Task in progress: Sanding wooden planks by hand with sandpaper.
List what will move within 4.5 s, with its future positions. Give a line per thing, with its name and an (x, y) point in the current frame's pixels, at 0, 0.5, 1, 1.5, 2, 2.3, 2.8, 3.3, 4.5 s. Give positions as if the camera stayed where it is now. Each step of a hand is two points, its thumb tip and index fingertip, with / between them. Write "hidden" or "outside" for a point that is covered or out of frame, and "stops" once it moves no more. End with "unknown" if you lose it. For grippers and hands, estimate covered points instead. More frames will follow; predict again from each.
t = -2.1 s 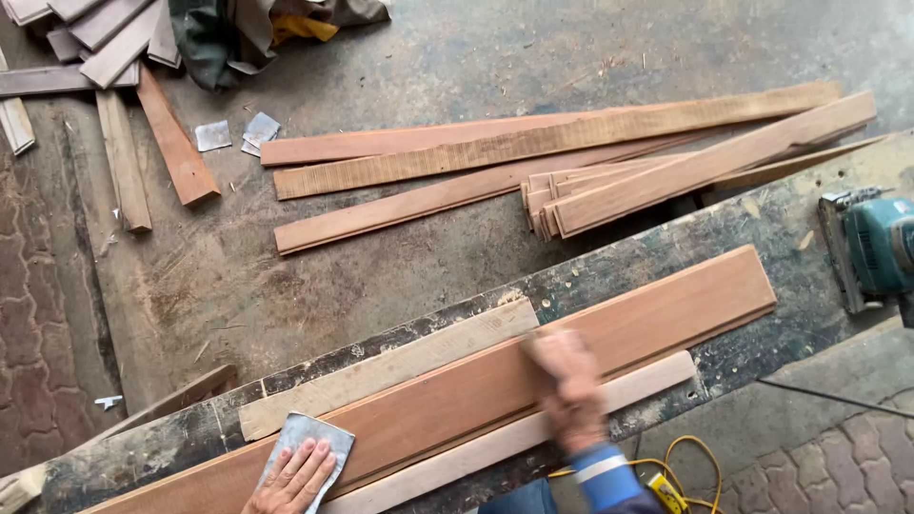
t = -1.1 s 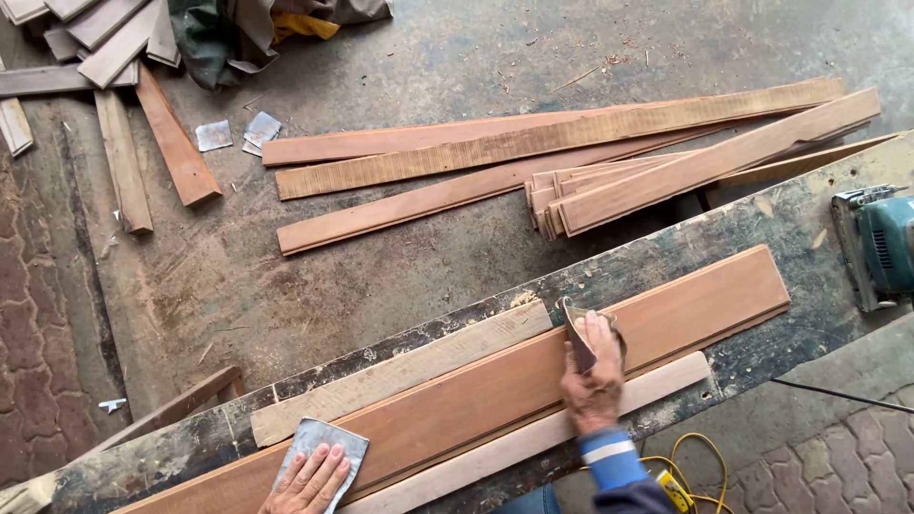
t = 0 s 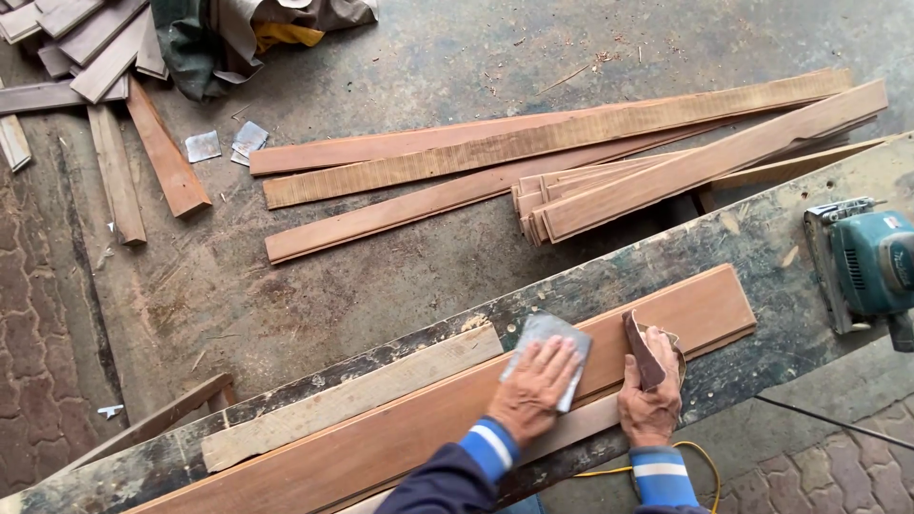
grey-white folded sandpaper: (547, 357) (513, 369) (391, 432) (389, 438) (291, 462) stops
brown and tan folded sandpaper: (650, 351) (656, 349) (666, 353) (611, 368) (543, 412) (453, 437) (493, 416) (482, 419) (581, 384)
left hand: (541, 394)/(561, 354) (520, 410)/(538, 362) (399, 466)/(415, 425) (391, 459)/(411, 428) (284, 497)/(311, 458) stops
right hand: (627, 352)/(645, 330) (640, 357)/(653, 333) (648, 360)/(655, 335) (597, 375)/(609, 354) (534, 417)/(549, 395) (458, 447)/(438, 424) (497, 424)/(479, 406) (488, 432)/(472, 411) (566, 393)/(572, 375)

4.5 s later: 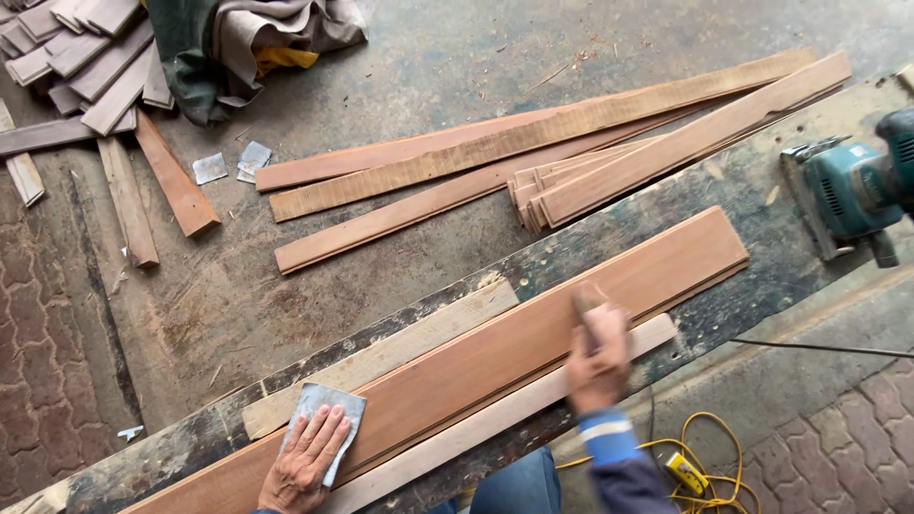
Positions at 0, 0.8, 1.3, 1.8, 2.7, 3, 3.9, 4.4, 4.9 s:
grey-white folded sandpaper: (327, 425) (623, 300) (630, 297) (377, 425) (248, 469) (242, 469) (242, 472) (238, 468) (240, 463)
brown and tan folded sandpaper: (593, 317) (712, 244) (715, 243) (727, 243) (330, 481) (460, 384) (405, 416) (452, 386) (464, 389)
left hand: (319, 462)/(342, 419) (629, 336)/(650, 297) (641, 325)/(659, 286) (386, 463)/(401, 410) (233, 510)/(261, 470) (236, 505)/(260, 470) (235, 508)/(260, 470) (231, 508)/(255, 471) (235, 502)/(255, 466)
right hand: (580, 327)/(584, 311) (697, 254)/(711, 232) (700, 253)/(712, 231) (703, 261)/(709, 241) (334, 501)/(326, 465) (444, 400)/(455, 378) (407, 424)/(395, 400) (447, 388)/(442, 372) (467, 394)/(470, 381)

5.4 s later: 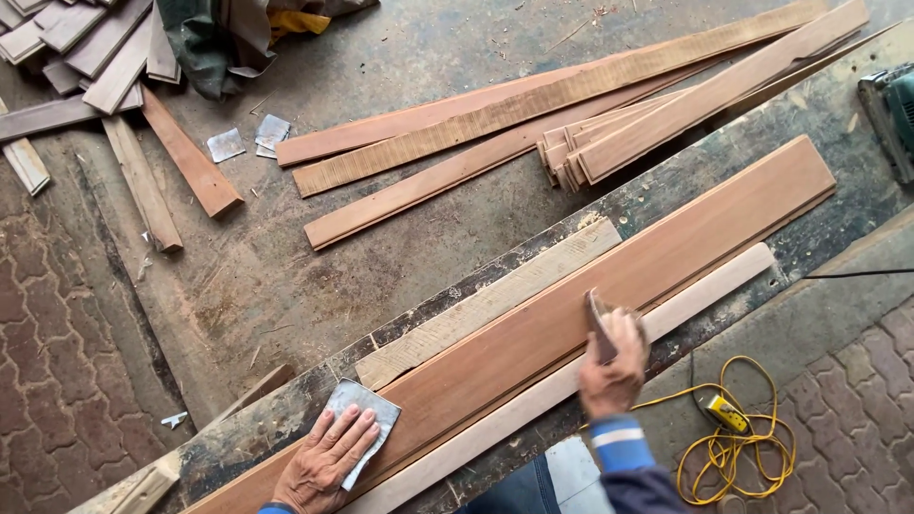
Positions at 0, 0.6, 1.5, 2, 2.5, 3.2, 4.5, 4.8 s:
grey-white folded sandpaper: (358, 424) (360, 428) (356, 428) (356, 429) (357, 429) (365, 428) (423, 412) (325, 445)
brown and tan folded sandpaper: (608, 327) (498, 381) (547, 309) (609, 277) (597, 295) (566, 338) (575, 337) (447, 424)
left hand: (353, 464)/(375, 424) (351, 463)/(373, 425) (353, 463)/(370, 425) (353, 460)/(371, 425) (351, 467)/(371, 427) (385, 469)/(387, 424) (422, 440)/(441, 408) (331, 470)/(341, 451)
right hand: (594, 333)/(619, 311) (499, 398)/(492, 372) (518, 319)/(522, 297) (579, 282)/(580, 269) (580, 296)/(584, 281) (565, 351)/(558, 338) (569, 353)/(572, 327) (457, 434)/(446, 416)

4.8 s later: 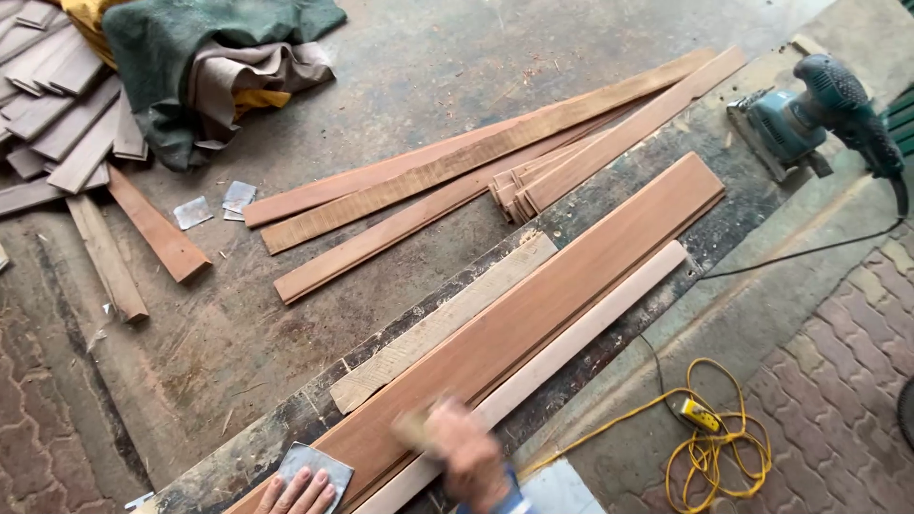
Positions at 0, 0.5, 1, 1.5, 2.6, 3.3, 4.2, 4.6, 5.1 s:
grey-white folded sandpaper: (313, 481) (315, 491) (314, 491) (316, 491) (307, 485) (310, 488) (310, 492) (372, 438) (571, 309)
brown and tan folded sandpaper: (427, 427) (417, 430) (436, 387) (405, 413) (483, 335) (460, 403) (492, 346) (617, 279) (684, 219)
left hand: (321, 506)/(330, 484) outside/(330, 494) outside/(330, 494) outside/(336, 491) outside/(327, 490) outside/(326, 489) (317, 513)/(325, 491) (398, 468)/(391, 428) (577, 336)/(589, 299)
right hand: (437, 435)/(426, 420) (464, 406)/(451, 387) (464, 390)/(445, 374) (423, 415)/(408, 397) (480, 341)/(465, 335) (469, 411)/(456, 398) (489, 362)/(483, 344) (609, 288)/(614, 274) (675, 228)/(682, 211)

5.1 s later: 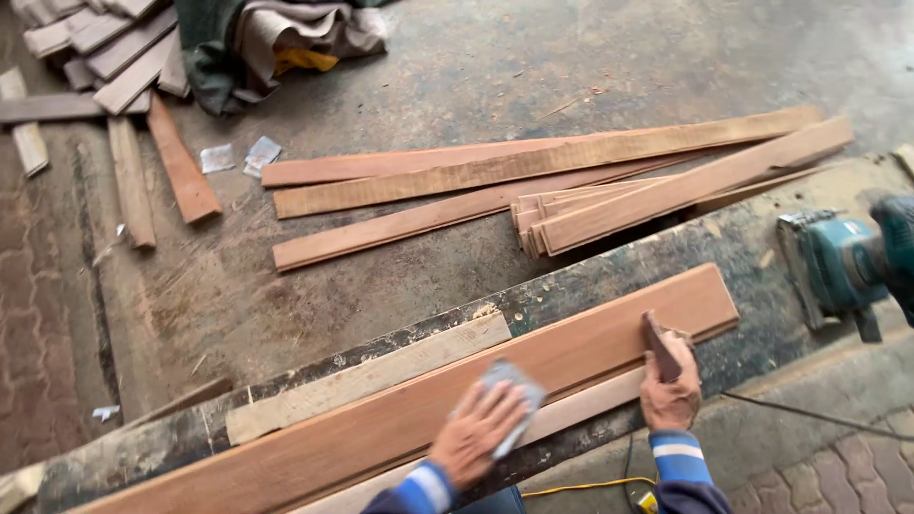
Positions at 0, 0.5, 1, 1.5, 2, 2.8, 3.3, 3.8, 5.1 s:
grey-white folded sandpaper: (506, 403) (317, 467) (347, 439) (399, 396) (460, 396) (189, 492) (263, 476) (266, 467) (224, 486)
brown and tan folded sandpaper: (664, 347) (570, 347) (525, 366) (666, 322) (573, 345) (398, 401) (545, 341) (504, 358) (503, 358)
left hand: (502, 434)/(527, 400) (358, 478)/(335, 446) (394, 441)/(360, 414) (424, 413)/(414, 377) (471, 421)/(463, 380) (243, 472)/(196, 464) (302, 444)/(258, 448) (303, 441)/(259, 438) (270, 464)/(225, 459)
right hand: (650, 354)/(665, 337) (574, 364)/(549, 337) (535, 390)/(516, 361) (649, 332)/(655, 316) (552, 352)/(546, 338) (429, 409)/(386, 401) (565, 338)/(527, 346) (524, 357)/(488, 363) (521, 355)/(486, 361)

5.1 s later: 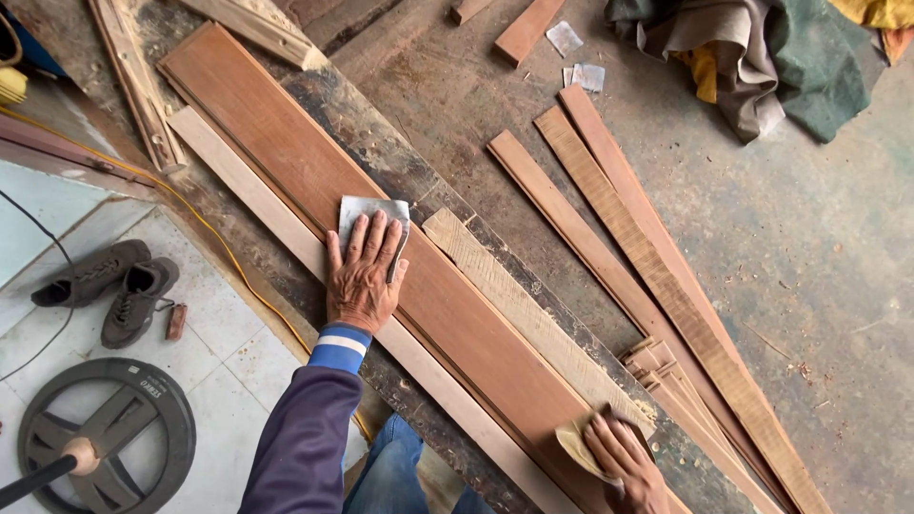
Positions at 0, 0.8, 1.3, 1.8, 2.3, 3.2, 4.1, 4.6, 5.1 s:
brown and tan folded sandpaper: (598, 443) (556, 404) (666, 505) (540, 449) (470, 372) (523, 443) (501, 399) (465, 380) (579, 449)
right hand: (607, 458)/(591, 428) (580, 424)/(555, 395) (646, 503)/(650, 479) (529, 465)/(535, 436) (470, 403)/(468, 368) (519, 464)/(517, 435) (510, 419)/(497, 393) (469, 406)/(466, 369) (570, 463)/(568, 424)

